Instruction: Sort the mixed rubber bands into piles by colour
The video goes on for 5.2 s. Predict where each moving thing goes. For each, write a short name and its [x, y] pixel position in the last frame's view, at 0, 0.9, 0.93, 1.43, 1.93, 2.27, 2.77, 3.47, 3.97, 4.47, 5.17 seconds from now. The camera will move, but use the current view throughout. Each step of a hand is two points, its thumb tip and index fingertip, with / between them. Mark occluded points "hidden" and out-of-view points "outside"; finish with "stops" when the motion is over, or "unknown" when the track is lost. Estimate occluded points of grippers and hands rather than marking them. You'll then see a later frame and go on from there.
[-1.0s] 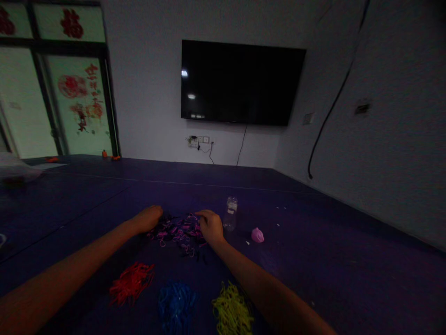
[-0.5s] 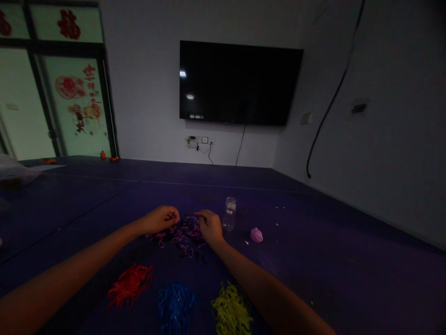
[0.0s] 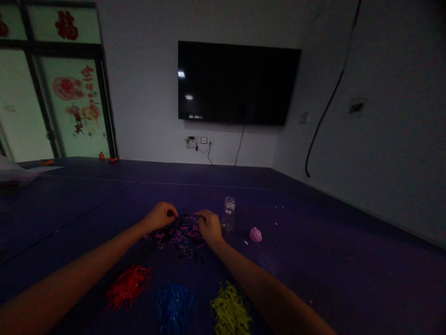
pile of mixed pink and black rubber bands: [180, 234] [180, 234] [180, 234] [170, 231] [176, 229] [174, 225] [177, 224] [183, 224] stops
left hand: [173, 218]/[178, 220] [181, 258]/[185, 259] [179, 249]/[178, 253] [156, 218]/[147, 239] [161, 214]/[160, 233] [160, 212]/[168, 229] [162, 212]/[167, 211] [176, 237]/[183, 231] [175, 233]/[181, 225] stops
right hand: [201, 219]/[191, 215] [202, 214]/[196, 211] [201, 215]/[194, 213] [194, 249]/[187, 253] [185, 254]/[178, 260] [188, 222]/[185, 222] [198, 220]/[196, 215] [195, 230]/[190, 230] stops

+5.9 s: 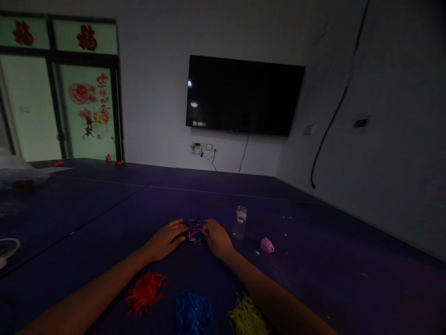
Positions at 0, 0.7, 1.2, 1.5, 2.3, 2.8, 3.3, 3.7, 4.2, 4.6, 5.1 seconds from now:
pile of mixed pink and black rubber bands: [194, 232] [194, 231] [193, 232] [193, 232] [193, 232] [192, 231] [193, 230] [195, 227] [194, 224] stops
left hand: [186, 239]/[191, 232] [185, 239]/[191, 232] [170, 219]/[171, 216] [168, 217]/[170, 219] [162, 211]/[170, 208] [186, 239]/[182, 220] [182, 216]/[181, 230] [177, 211]/[186, 225] [181, 214]/[190, 230] [179, 211]/[186, 225] [174, 209]/[183, 223]
right hand: [206, 232]/[202, 234] [203, 238]/[199, 234] [215, 228]/[211, 233] [250, 285]/[239, 289] [245, 265]/[235, 253] [198, 233]/[202, 220] [206, 220]/[203, 231] [207, 220]/[200, 230] [201, 223]/[194, 231] [204, 219]/[196, 228] [206, 218]/[198, 228]

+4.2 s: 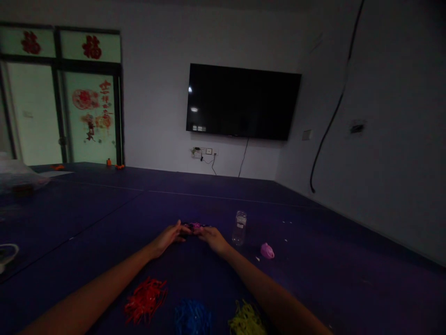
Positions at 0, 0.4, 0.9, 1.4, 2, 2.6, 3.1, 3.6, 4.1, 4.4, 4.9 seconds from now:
left hand: [181, 219]/[190, 235] [179, 216]/[186, 230] [174, 214]/[182, 228] [175, 217]/[181, 225] [171, 215]/[178, 224] [181, 221]/[187, 229] [176, 217]/[182, 229] [177, 218]/[183, 230] [177, 218]/[183, 230] [177, 219]/[183, 230] [180, 221]/[183, 231]
right hand: [201, 228]/[193, 236] [203, 224]/[195, 234] [206, 223]/[197, 233] [200, 229]/[192, 234] [213, 221]/[208, 230] [201, 235]/[197, 237] [201, 236]/[197, 231] [203, 229]/[197, 227] [201, 236]/[196, 235] [202, 236]/[197, 233] [204, 225]/[198, 228]

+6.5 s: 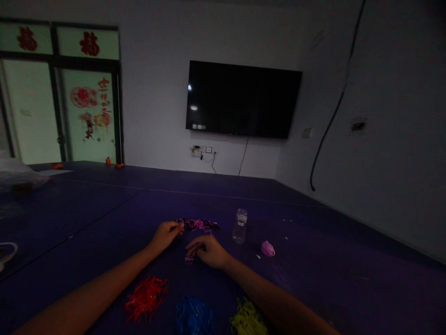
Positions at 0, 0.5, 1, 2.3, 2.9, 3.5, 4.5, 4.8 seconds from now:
pink rubber band: [189, 259] [188, 268] stops
pink rubber band: hidden hidden [206, 231] [186, 261] stops
pink rubber band: hidden hidden hidden [202, 233] [194, 238] [186, 252] [187, 258] [187, 258]
left hand: [184, 223]/[184, 232] [184, 224]/[183, 234] [184, 224]/[183, 234] [184, 224]/[184, 233] [184, 224]/[184, 234] [184, 224]/[183, 234] [192, 238]/[195, 229] [190, 236]/[192, 226]
right hand: [195, 255]/[184, 252] [213, 232]/[204, 229] [210, 236]/[201, 234] [197, 251]/[187, 260] [205, 245]/[190, 243] [199, 253]/[182, 252] [206, 235]/[200, 227] [206, 233]/[201, 224]

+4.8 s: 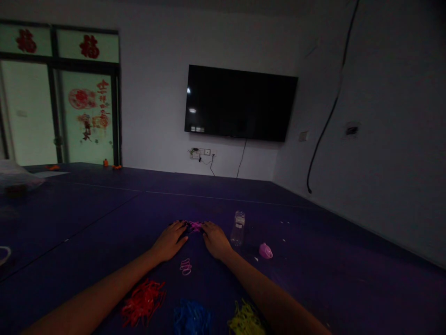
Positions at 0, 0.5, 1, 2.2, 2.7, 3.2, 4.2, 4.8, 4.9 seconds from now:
left hand: [188, 238]/[190, 229] [191, 244]/[195, 234] [189, 240]/[189, 233] [191, 240]/[196, 232] [194, 243]/[198, 229] [192, 239]/[196, 226] [186, 232]/[187, 220] [183, 230]/[185, 225] [183, 230]/[185, 226]
right hand: [204, 236]/[199, 227] [202, 238]/[196, 234] [209, 233]/[208, 233] [199, 233]/[196, 234] [198, 235]/[193, 232] [200, 233]/[196, 232] [199, 234]/[198, 238] stops

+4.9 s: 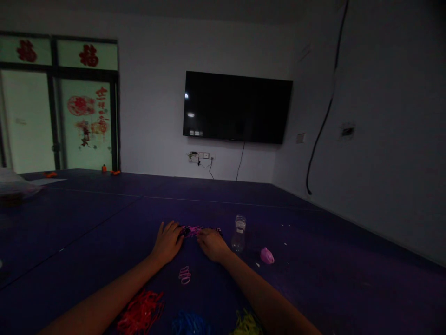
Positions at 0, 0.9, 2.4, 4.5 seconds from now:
pink rubber band: hidden hidden [190, 246] [177, 270]
left hand: [182, 236]/[184, 231] [185, 240]/[192, 237] [192, 245]/[188, 249] [186, 241]/[191, 243]
right hand: [199, 240]/[197, 243] [199, 243]/[197, 242] [198, 247]/[189, 250] [202, 243]/[197, 246]

